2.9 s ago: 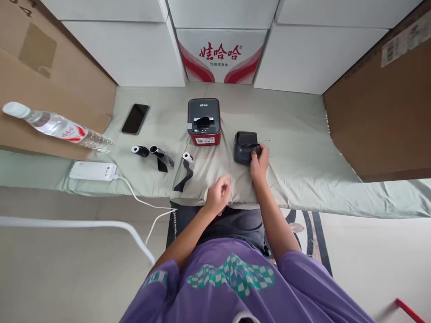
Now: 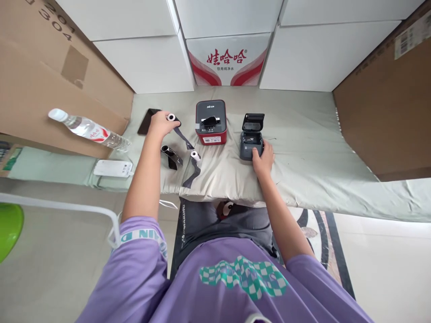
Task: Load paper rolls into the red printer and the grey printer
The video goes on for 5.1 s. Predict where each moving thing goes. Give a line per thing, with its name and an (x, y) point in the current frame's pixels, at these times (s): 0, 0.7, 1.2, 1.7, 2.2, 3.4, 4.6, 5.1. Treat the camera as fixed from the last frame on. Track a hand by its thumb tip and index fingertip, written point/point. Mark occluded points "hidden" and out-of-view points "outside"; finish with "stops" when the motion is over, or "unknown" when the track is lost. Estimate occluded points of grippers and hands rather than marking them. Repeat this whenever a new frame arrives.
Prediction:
black paper roll with white core and long tail: (195, 158) (195, 154) (188, 151) (250, 134) (253, 136) (247, 136) (248, 138) (248, 140)
black paper roll with white core: (172, 119) (182, 131) stops
left hand: (182, 126)/(178, 122) (198, 157)/(196, 154) (196, 164)/(191, 157) (245, 141)/(245, 133) (250, 139)/(252, 133) (246, 131)/(242, 128) (242, 139)/(244, 135) (245, 140)/(244, 139)

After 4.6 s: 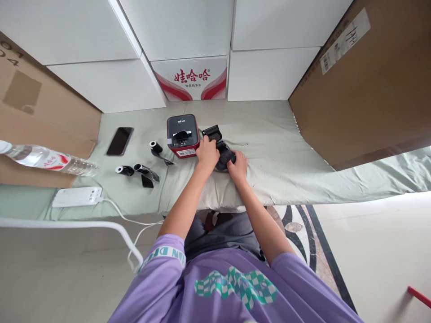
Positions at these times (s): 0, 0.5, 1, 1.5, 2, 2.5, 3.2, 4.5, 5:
left hand: (216, 148)/(218, 144) (217, 149)/(218, 148) (220, 136)/(217, 127) (226, 154)/(225, 153) (216, 149)/(215, 142) (218, 154)/(215, 141) (218, 154)/(215, 141) (210, 164)/(215, 157) (209, 165)/(212, 150)
right hand: (228, 157)/(229, 153) (227, 156)/(229, 153) (229, 159)/(231, 157) (229, 158)/(231, 157) (230, 160)/(231, 161) (232, 150)/(231, 142) (230, 153)/(228, 141) (240, 151)/(244, 141) (235, 154)/(231, 150)

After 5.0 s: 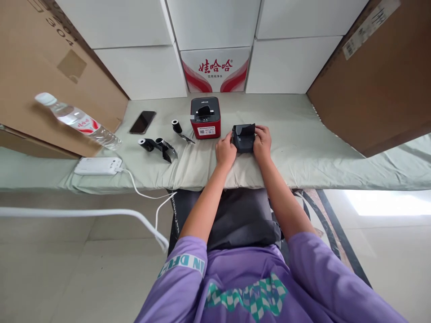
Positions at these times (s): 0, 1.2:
left hand: (228, 146)/(232, 132) (187, 116)/(195, 117)

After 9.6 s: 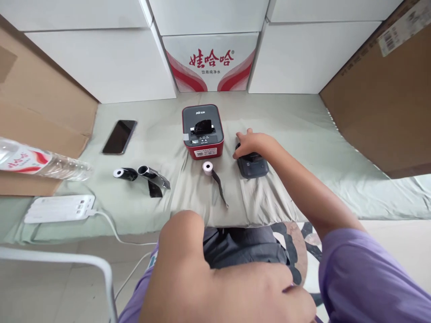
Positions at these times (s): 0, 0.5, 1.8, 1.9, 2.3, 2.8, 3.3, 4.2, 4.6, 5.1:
black paper roll with white core and long tail: hidden hidden hidden hidden hidden (252, 151) (254, 148) (183, 171) (189, 175) (189, 175)
black roll with wide hollow core: (150, 175) (150, 175) (150, 175) (150, 175) (150, 175) (150, 175) (150, 175) (150, 175) (151, 176) (137, 156)
right hand: (233, 159)/(237, 135) (233, 158)/(239, 131) (275, 130)/(262, 135) (277, 131)/(264, 136) (274, 130)/(266, 131) (277, 129)/(267, 129) (274, 129)/(265, 131) (271, 129)/(264, 129) stops

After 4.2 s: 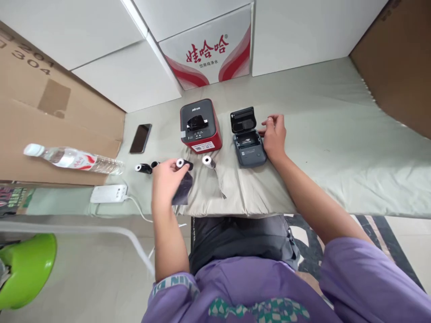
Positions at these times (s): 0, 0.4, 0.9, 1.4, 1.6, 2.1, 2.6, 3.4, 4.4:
black roll with wide hollow core: (155, 165) (160, 170) (142, 154) (141, 157) (132, 154) (240, 140) (251, 136) (252, 136) hidden
left hand: (189, 166)/(185, 167) (157, 164)/(150, 154) (144, 153)/(133, 141) (116, 149)/(124, 130) (133, 145)/(134, 125) (245, 142)/(247, 128) (248, 135)/(250, 129) (245, 140)/(247, 139) (262, 150)/(248, 149)
right hand: (269, 115)/(265, 115) (269, 115)/(266, 116) (268, 115)/(266, 118) (268, 115)/(266, 118) (268, 115)/(265, 117) (267, 114)/(265, 117) (267, 113)/(265, 117) (266, 114)/(264, 119) (254, 133)/(254, 123)

